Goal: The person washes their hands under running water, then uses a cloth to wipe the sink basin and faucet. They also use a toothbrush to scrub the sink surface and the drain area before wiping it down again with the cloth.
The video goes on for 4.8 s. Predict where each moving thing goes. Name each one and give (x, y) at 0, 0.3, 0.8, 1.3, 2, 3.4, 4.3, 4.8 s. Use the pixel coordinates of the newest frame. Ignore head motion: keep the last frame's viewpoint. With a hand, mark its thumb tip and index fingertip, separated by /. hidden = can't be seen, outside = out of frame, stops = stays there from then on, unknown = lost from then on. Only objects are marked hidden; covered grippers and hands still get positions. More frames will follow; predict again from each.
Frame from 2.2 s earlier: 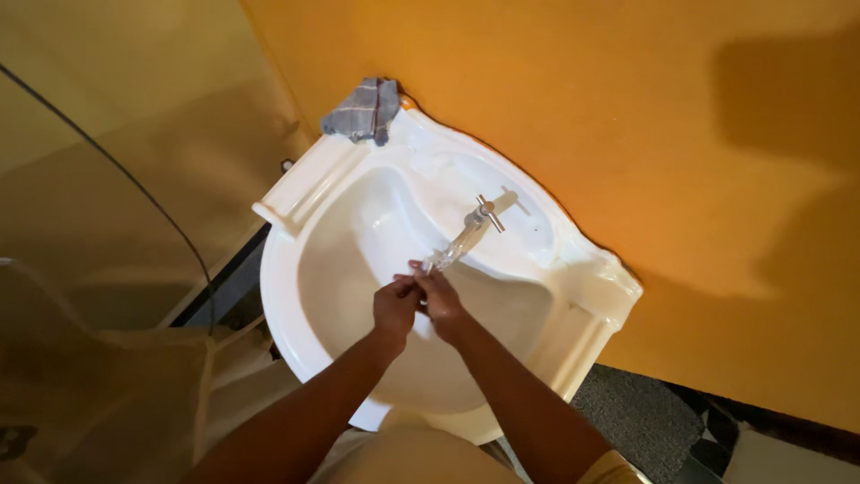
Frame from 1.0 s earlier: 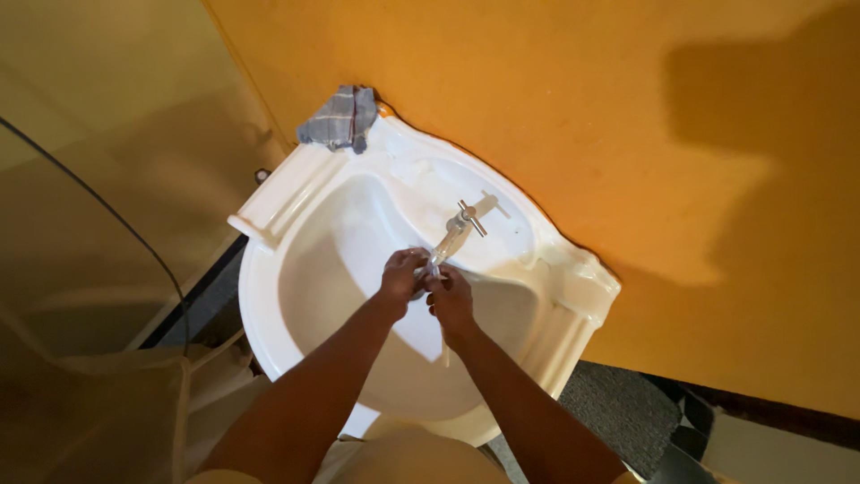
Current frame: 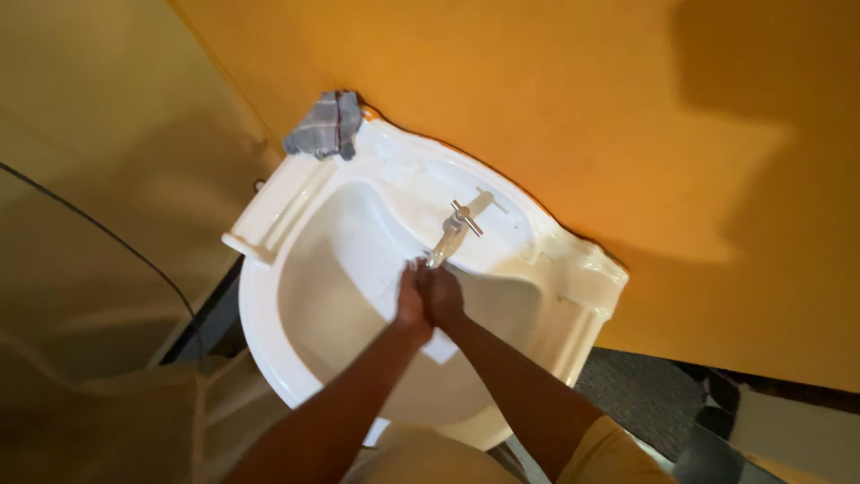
white toothbrush: hidden hidden (433, 332) (463, 329) (472, 311) (456, 296) (450, 295) (472, 300)
left hand: (405, 267)/(429, 262) (403, 267)/(424, 265) (401, 261)/(427, 264) (418, 256)/(425, 268) (424, 283)/(420, 281) (425, 279)/(425, 275) (418, 276)/(426, 270) (433, 273)/(436, 264)
right hand: (404, 284)/(410, 266) (412, 270)/(417, 281) (414, 258)/(407, 278) (430, 282)/(430, 294) (432, 271)/(433, 288) (448, 287)/(443, 292) (444, 287)/(448, 301) (452, 280)/(453, 295)

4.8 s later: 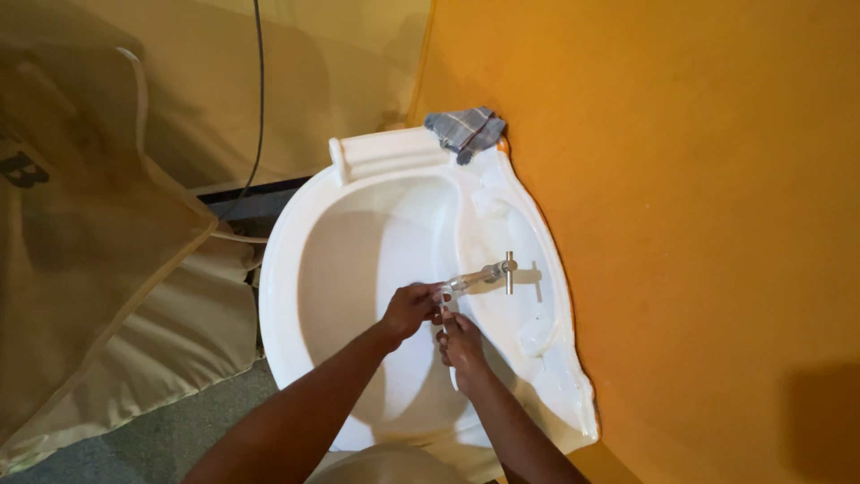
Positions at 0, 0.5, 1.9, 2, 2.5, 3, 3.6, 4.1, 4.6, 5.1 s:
white toothbrush: (447, 342) (437, 333) (358, 315) (353, 323) (358, 328) (361, 334) (405, 337) (385, 353) (352, 346) (352, 327)
left hand: (438, 294)/(445, 291) (430, 293)/(433, 280) (375, 270)/(380, 261) (373, 271)/(378, 262) (372, 275)/(377, 266) (377, 285)/(382, 274) (437, 285)/(441, 277) (425, 279)/(420, 306) (368, 287)/(382, 300) (360, 269)/(378, 271)
right hand: (446, 313)/(437, 325) (440, 306)/(426, 316) (454, 264)/(444, 275) (457, 263)/(448, 274) (443, 301)/(428, 308) (454, 271)/(450, 284) (569, 309)/(554, 290) (474, 298)/(458, 294) (452, 275)/(445, 287) (414, 173)/(394, 173)

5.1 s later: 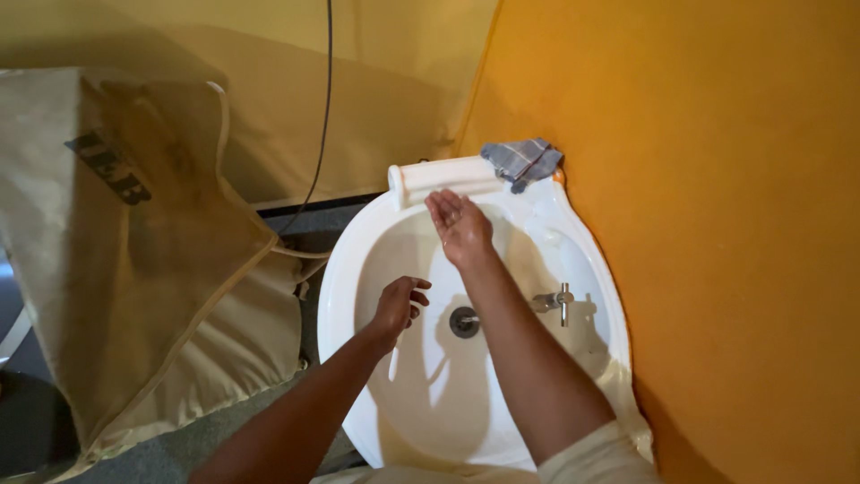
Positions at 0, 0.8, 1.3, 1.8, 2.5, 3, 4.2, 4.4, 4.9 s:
white toothbrush: (398, 343) (402, 353) (392, 347) (384, 339) (343, 364) (301, 413) outside outside (361, 427)
left hand: (410, 286)/(426, 290) (415, 299)/(430, 302) (407, 300)/(419, 302) (390, 290)/(403, 292) (304, 310)/(317, 311) (289, 339)/(307, 345) (329, 417)/(339, 413) (323, 426)/(335, 419) (354, 367)/(374, 352)
right hand: (466, 200)/(447, 199) (496, 299)/(483, 301) (475, 274)/(460, 275) (415, 226)/(397, 227) (498, 284)/(492, 291) (491, 286)/(490, 291) (499, 333)/(485, 333) (502, 307)/(486, 308) (494, 290)/(487, 290)

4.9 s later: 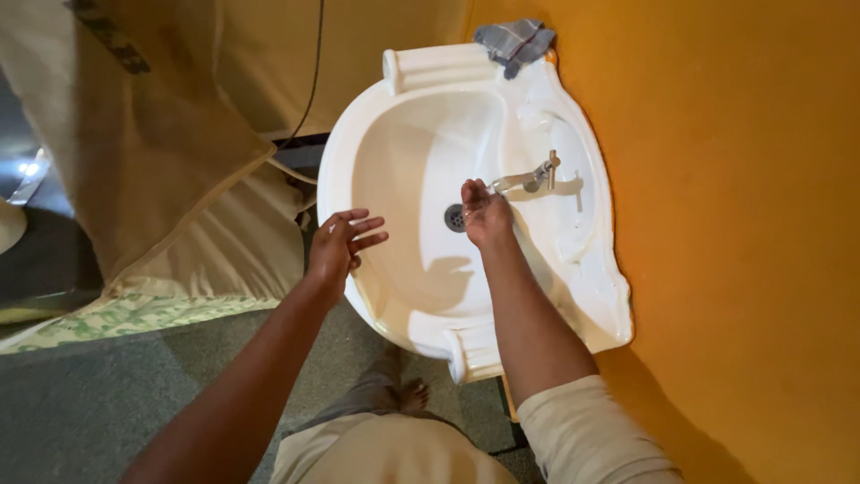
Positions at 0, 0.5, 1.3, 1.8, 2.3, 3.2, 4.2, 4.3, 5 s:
white toothbrush: (352, 280) (376, 269) (373, 260) (363, 240) (379, 217) (375, 214) (373, 217) (374, 217) (383, 219)
left hand: (345, 224)/(364, 215) (366, 201)/(381, 196) (368, 208)/(385, 195) (363, 185)/(381, 180) (390, 167)/(406, 166) (377, 160)/(394, 160) (375, 172)/(390, 162) (376, 170)/(392, 163) (388, 169)/(405, 165)
right hand: (484, 187)/(477, 185) (492, 276)/(492, 300) (475, 209)/(458, 210) (465, 180)/(462, 186) (558, 246)/(552, 242) (477, 209)/(474, 216) (467, 193)/(459, 196) (465, 194)/(458, 197) (535, 229)/(522, 225)

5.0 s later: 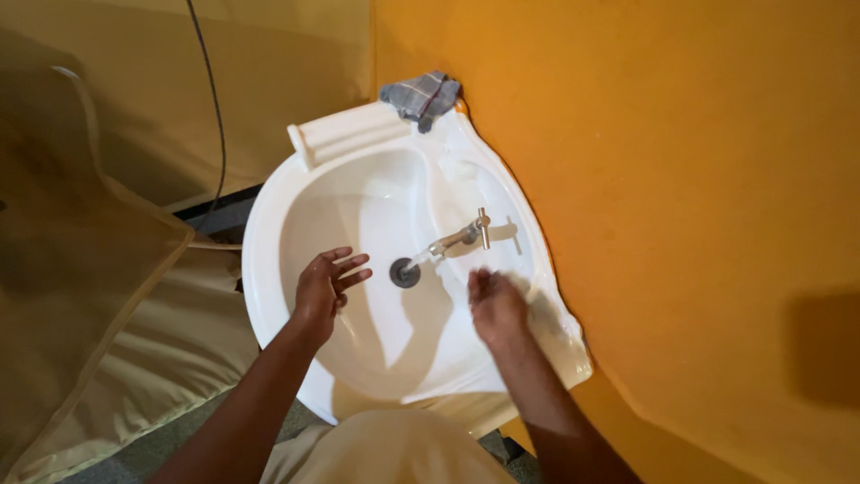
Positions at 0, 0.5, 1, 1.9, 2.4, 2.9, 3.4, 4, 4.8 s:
white toothbrush: (337, 320) (333, 319) (335, 323) (333, 323) (334, 322) (333, 324) (338, 312) (388, 304) (454, 314)
left hand: (329, 268)/(347, 253) (323, 272)/(340, 255) (317, 272)/(334, 255) (313, 276)/(331, 258) (315, 279)/(332, 258) (310, 272)/(329, 264) (317, 270)/(335, 262) (362, 266)/(384, 266) (428, 261)/(432, 276)
right hand: (497, 275)/(483, 275) (499, 258)/(497, 251) (420, 239)/(412, 250) (523, 160)/(505, 167) (423, 271)/(416, 276) (425, 250)/(420, 259) (451, 158)/(435, 152) (397, 308)/(397, 307) (465, 320)/(457, 338)

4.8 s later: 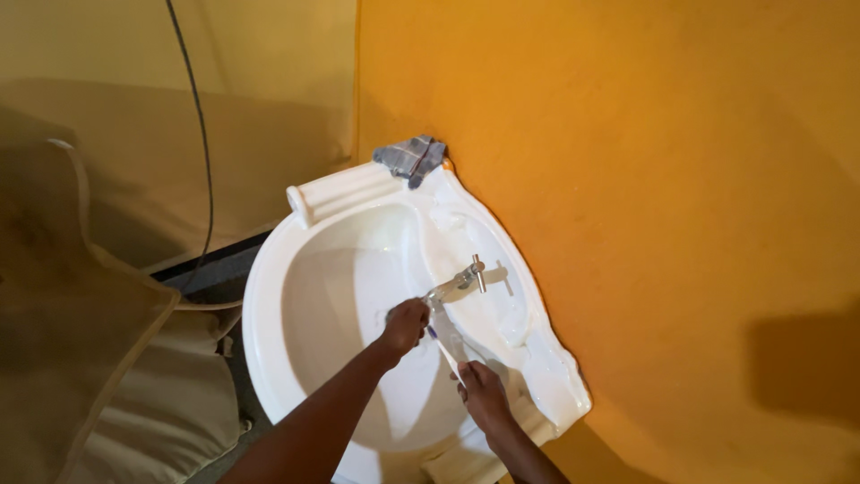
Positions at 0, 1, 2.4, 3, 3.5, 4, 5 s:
grey checked cloth: (411, 159) (411, 159) (355, 284) (414, 344) (443, 389) (465, 384) (428, 457)
white toothbrush: (447, 358) (480, 275) stops
left hand: (421, 305)/(426, 320) (413, 256)/(406, 251) (336, 284)/(334, 283) (374, 350)/(383, 350) (433, 370)/(433, 359) (442, 391)/(433, 382) (374, 473)/(363, 469)
right hand: (461, 363)/(454, 382) (472, 318)/(490, 291) (438, 316)/(459, 302) (446, 335)/(444, 332) (473, 387)/(470, 349) (498, 348)/(494, 344) (464, 458)/(469, 416)

